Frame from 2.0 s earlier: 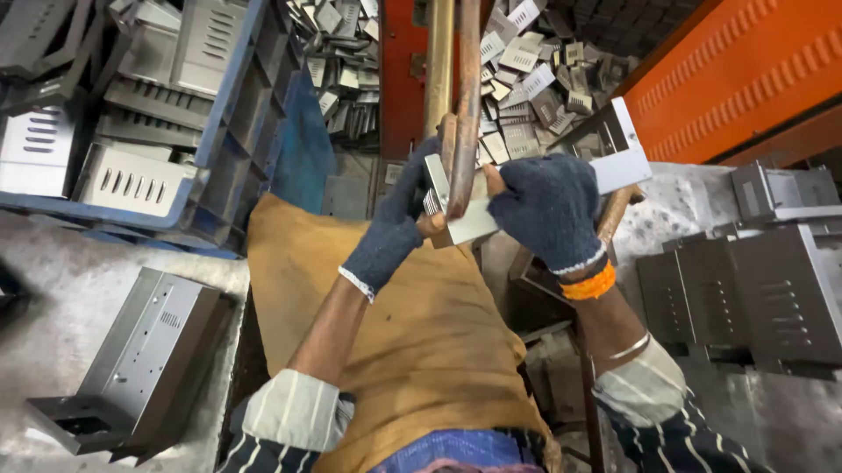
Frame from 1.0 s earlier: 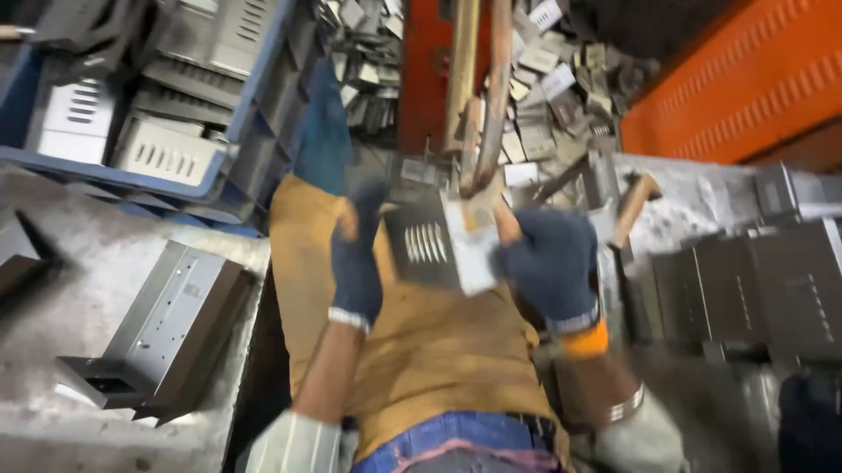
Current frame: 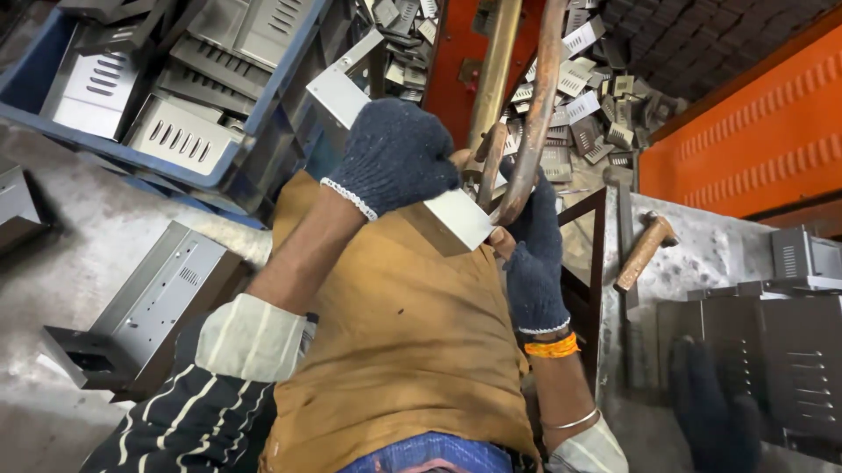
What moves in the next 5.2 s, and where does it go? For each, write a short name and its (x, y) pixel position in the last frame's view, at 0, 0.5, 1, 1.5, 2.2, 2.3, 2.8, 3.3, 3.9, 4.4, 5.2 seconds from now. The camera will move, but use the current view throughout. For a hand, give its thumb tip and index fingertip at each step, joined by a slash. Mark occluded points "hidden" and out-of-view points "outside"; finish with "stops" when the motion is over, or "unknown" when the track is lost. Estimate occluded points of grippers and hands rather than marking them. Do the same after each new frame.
grey sheet-metal chassis: (414, 177) (415, 173) (426, 156) (435, 147) (436, 250) (480, 279) (750, 347) (760, 356) (746, 360) stops
grey sheet-metal chassis: (158, 309) (158, 309) (158, 309) (158, 309) (158, 309) (158, 309) (158, 309) (158, 309) (165, 322) (145, 334) (355, 206)
left hand: (464, 165)/(434, 160) (461, 178)/(439, 165) (483, 150)/(459, 144) (493, 134)/(465, 135) (490, 244)/(465, 240) (535, 284)/(501, 279) (698, 433)/(718, 399) (602, 354)/(601, 340) (222, 338)/(185, 308) (164, 354)/(149, 276) (215, 102)/(174, 103)
right hand: (487, 228)/(522, 161) (491, 234)/(529, 177) (557, 194)/(550, 153) (570, 183)/(555, 141) (556, 270)/(554, 204) (609, 267)/(570, 243) (798, 369)/(799, 373) (656, 292)/(685, 293) (313, 337)/(310, 330) (219, 346)/(205, 297) (370, 282)/(409, 278)

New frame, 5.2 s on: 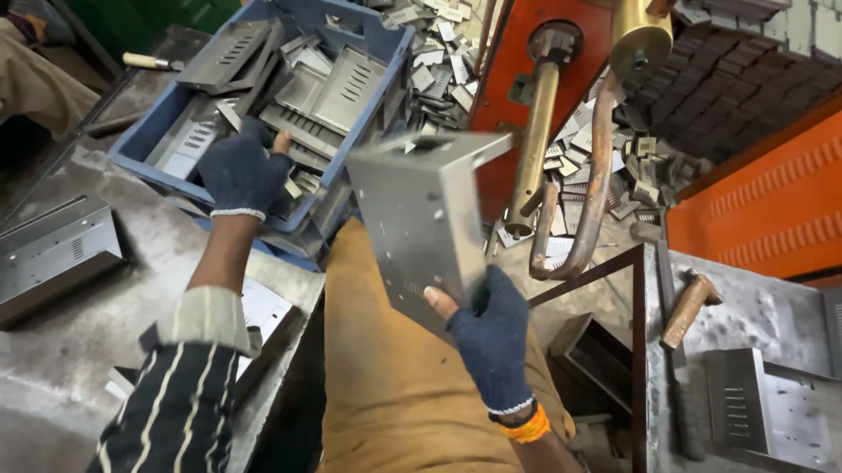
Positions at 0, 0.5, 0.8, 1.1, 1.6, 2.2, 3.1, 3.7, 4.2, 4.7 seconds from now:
grey sheet-metal chassis: (421, 223) (831, 225) (627, 231) (600, 243) (598, 252) (598, 242) (613, 191) (612, 190) (608, 186) (605, 221)
small louvered metal panel: (188, 147) (389, 198) (455, 257) (479, 277) (496, 279) (507, 261) (527, 192) (523, 189) (518, 191) (542, 291)
left hand: (297, 145)/(264, 146) (369, 215)/(396, 211) (443, 247)/(495, 257) (459, 257)/(483, 287) (476, 252)/(503, 256) (532, 287)/(489, 227) (547, 223)/(511, 168) (542, 223)/(506, 172) (537, 225)/(503, 172) (500, 232)/(501, 197)
right hand: (429, 291)/(461, 289) (838, 280)/(805, 256) (642, 270)/(627, 249) (597, 289)/(596, 266) (591, 301)/(590, 274) (597, 293)/(596, 267) (603, 229)/(601, 208) (598, 230)/(597, 210) (588, 229)/(601, 208) (631, 273)/(636, 238)

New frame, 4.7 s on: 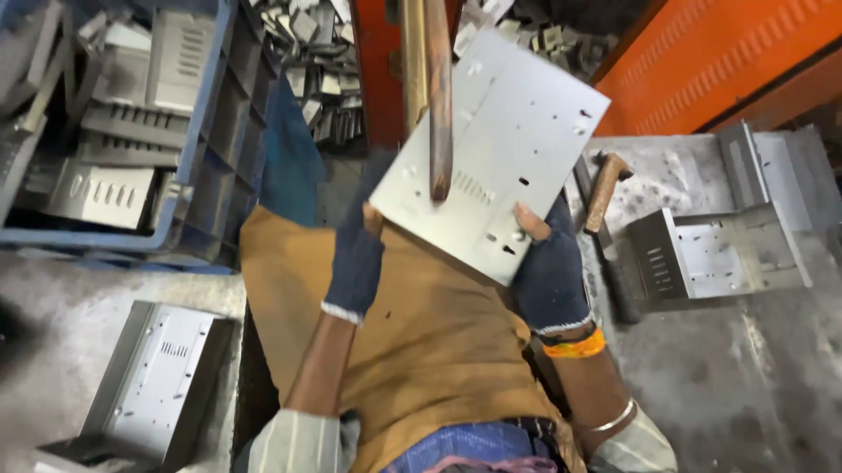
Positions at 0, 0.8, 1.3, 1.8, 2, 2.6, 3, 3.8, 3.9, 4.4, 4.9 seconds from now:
grey sheet-metal chassis: (489, 155) (502, 130) (496, 123) (484, 110) (476, 121) (445, 131) (401, 127) (472, 240) (489, 208) (529, 187) (522, 163)
small louvered metal panel: (434, 256) (473, 239) (478, 229) (486, 228) (489, 227) hidden hidden (417, 217) (418, 196) (424, 196) (418, 173)
left hand: (372, 205)/(373, 160) (407, 207)/(422, 179) (406, 212)/(418, 172) (450, 228)/(421, 170) (436, 232)/(403, 175) (380, 240)/(372, 209) (340, 231)/(337, 212) (425, 199)/(406, 164) (434, 203)/(408, 149) (442, 225)/(414, 144) (436, 201)/(416, 138)
right hand: (523, 207)/(524, 164) (530, 173)/(536, 139) (535, 155)/(531, 121) (532, 138)/(516, 111) (524, 140)/(509, 117) (488, 155)/(477, 119) (456, 160)/(448, 130) (470, 166)/(478, 185) (467, 162)/(485, 193) (470, 175)/(492, 195) (466, 169)/(482, 178)

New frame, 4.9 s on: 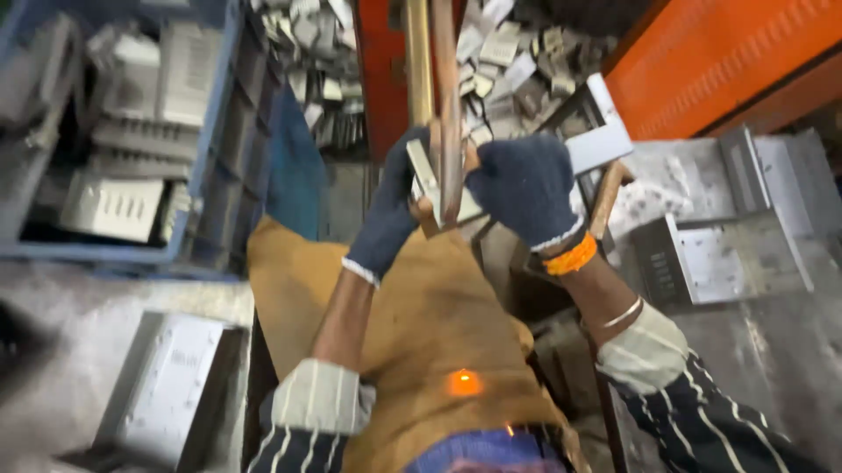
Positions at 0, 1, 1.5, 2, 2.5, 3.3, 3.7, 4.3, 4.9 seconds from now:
grey sheet-metal chassis: (526, 171) (342, 288) (337, 195) (341, 179) (355, 167) (675, 276) (728, 268) (658, 236) (658, 236)
small louvered metal panel: (422, 181) (462, 252) (454, 205) (458, 205) (460, 186) (752, 334) hidden hidden hidden
grey sheet-metal chassis: (164, 388) (164, 388) (164, 388) (164, 388) (164, 388) (164, 388) (164, 388) (164, 388) (79, 418)
left hand: (440, 209)/(420, 146) (416, 220)/(390, 249) (409, 182)/(391, 183) (413, 194)/(396, 187) (416, 166)/(399, 168) (674, 363)/(700, 328) (602, 331)/(600, 321) (396, 248)/(405, 246) (159, 405)/(137, 396)
right hand: (470, 178)/(487, 186) (504, 225)/(499, 206) (428, 242)/(456, 167) (436, 236)/(458, 172) (499, 189)/(470, 155) outside/(790, 309) (751, 294)/(737, 314) (406, 266)/(400, 269) (236, 368)/(208, 352)

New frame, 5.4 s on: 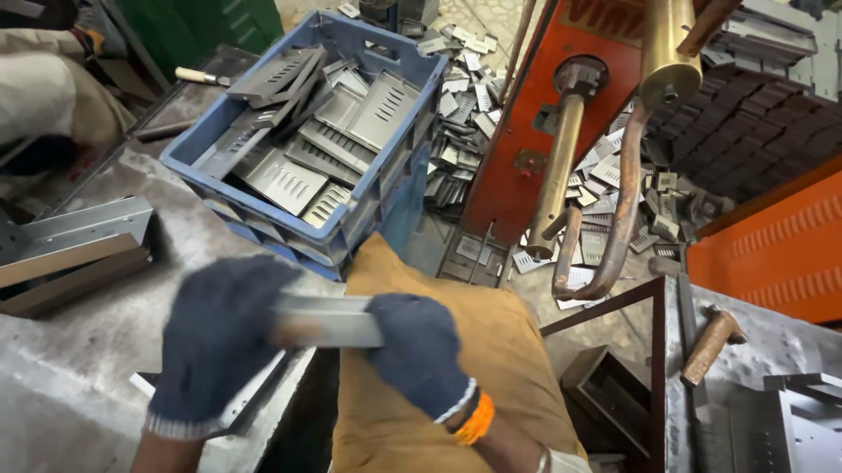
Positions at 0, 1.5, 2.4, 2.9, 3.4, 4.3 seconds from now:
grey sheet-metal chassis: (309, 322) outside (692, 281) (733, 274) (744, 208) (704, 208)
small louvered metal panel: hidden (425, 274) (528, 315) (536, 299) (545, 228) (539, 219)
left hand: (306, 316)/(292, 272) (425, 266)/(459, 270) (510, 286)/(533, 297) (536, 283)/(540, 273) (577, 260)/(534, 207) (565, 254)/(525, 201)
right hand: (367, 344)/(371, 314) (725, 386)/(723, 358) (616, 345)/(621, 321) (624, 338)/(635, 313) (629, 264)/(630, 236) (616, 263)/(621, 239)

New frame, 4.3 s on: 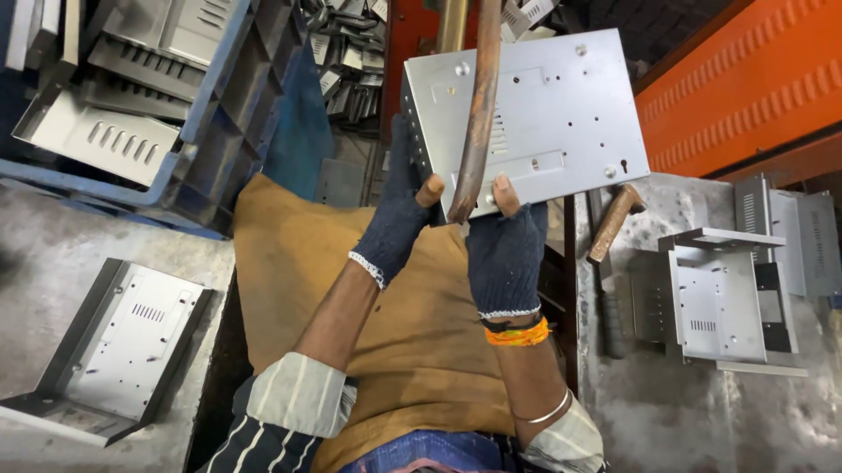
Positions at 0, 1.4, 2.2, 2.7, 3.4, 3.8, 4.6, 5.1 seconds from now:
grey sheet-metal chassis: (524, 125) (527, 153) (540, 138) (527, 129) (512, 127) (488, 137) (433, 112) (520, 127)
small louvered metal panel: (416, 138) (479, 250) (483, 247) (496, 237) (509, 241) (468, 249) (413, 228) (503, 237)
left hand: (445, 181)/(402, 115) (426, 207)/(448, 169) (430, 202)/(446, 184) (426, 207)/(439, 176) (471, 238)/(444, 189) (403, 239)/(394, 185) (363, 216)/(347, 177) (477, 263)/(425, 184)
right hand: (502, 184)/(511, 149) (567, 179)/(567, 153) (557, 185)/(567, 160) (572, 162)/(559, 142) (558, 135)/(543, 125) (538, 159)/(523, 132) (492, 139)/(487, 115) (571, 146)/(552, 129)

